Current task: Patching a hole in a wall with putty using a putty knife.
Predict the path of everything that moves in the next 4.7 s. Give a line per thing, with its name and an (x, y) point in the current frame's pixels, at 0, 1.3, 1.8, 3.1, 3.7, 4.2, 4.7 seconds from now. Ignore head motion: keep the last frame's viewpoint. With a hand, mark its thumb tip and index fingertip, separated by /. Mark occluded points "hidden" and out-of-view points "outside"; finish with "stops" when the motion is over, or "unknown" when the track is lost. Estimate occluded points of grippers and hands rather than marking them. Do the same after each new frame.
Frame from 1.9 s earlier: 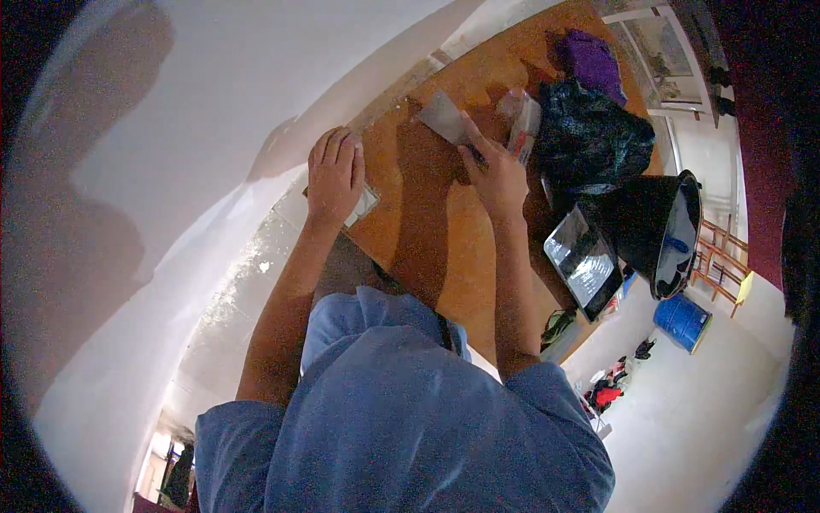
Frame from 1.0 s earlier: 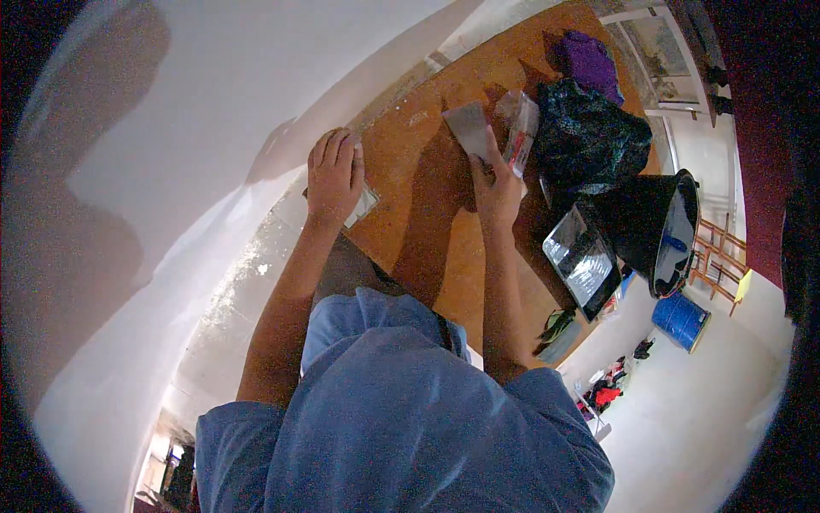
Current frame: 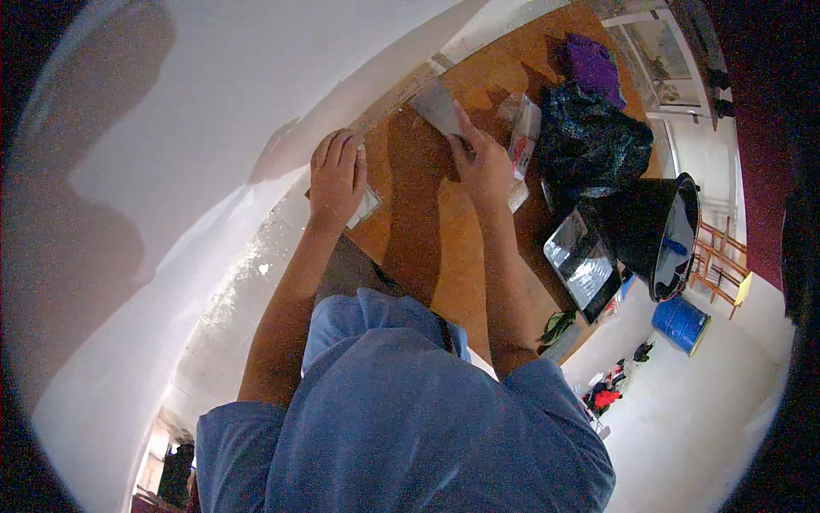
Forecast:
right hand: (453, 140)/(457, 105) (457, 139)/(457, 101) (455, 139)/(455, 101) (455, 138)/(457, 102) (456, 140)/(457, 102) (452, 140)/(453, 103) (449, 142)/(452, 121)

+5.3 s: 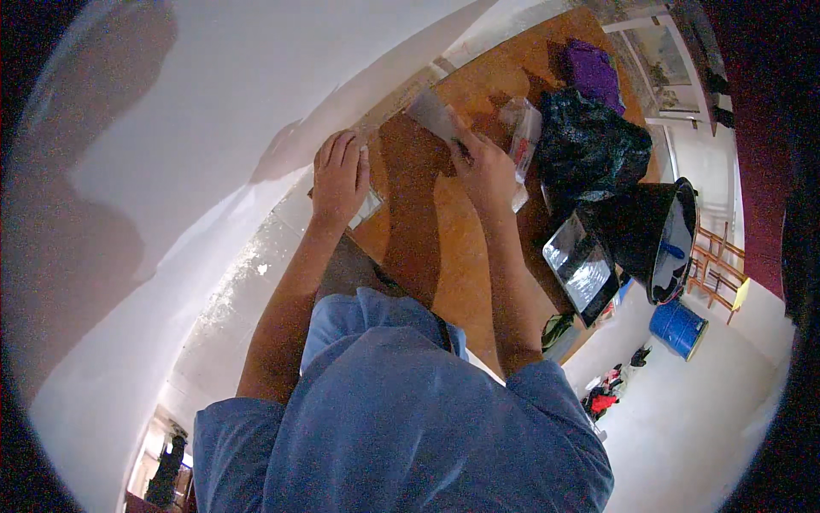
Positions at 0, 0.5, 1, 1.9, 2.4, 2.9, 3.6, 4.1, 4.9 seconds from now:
right hand: (454, 149)/(453, 119) (452, 147)/(449, 110) (449, 146)/(447, 113) (453, 148)/(450, 111) (452, 145)/(448, 107) (452, 149)/(449, 111) (451, 148)/(454, 111) (445, 161)/(441, 133) (438, 152)/(438, 130)

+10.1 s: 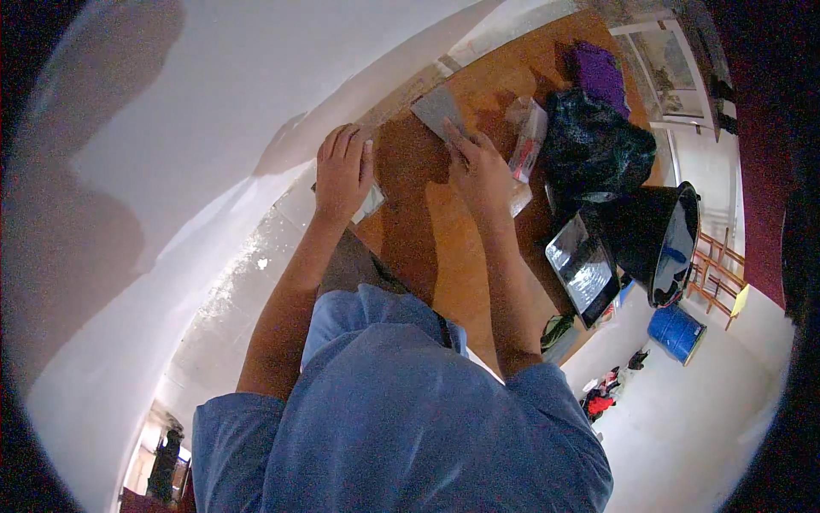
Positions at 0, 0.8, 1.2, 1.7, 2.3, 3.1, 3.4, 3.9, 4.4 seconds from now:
metal putty knife: (443, 119) (443, 120) (409, 151) (406, 152) (476, 173) (413, 159) (407, 154) stops
left hand: (369, 145)/(362, 132) (365, 146)/(362, 132) (350, 147)/(350, 130) (350, 148)/(349, 132) (355, 140)/(355, 125) (350, 138)/(350, 131) stops
right hand: (452, 148)/(448, 123) (449, 153)/(447, 132) (421, 183)/(413, 158) (417, 189)/(407, 161) (466, 196)/(485, 179) (412, 177)/(432, 155) (410, 174)/(421, 144) stops

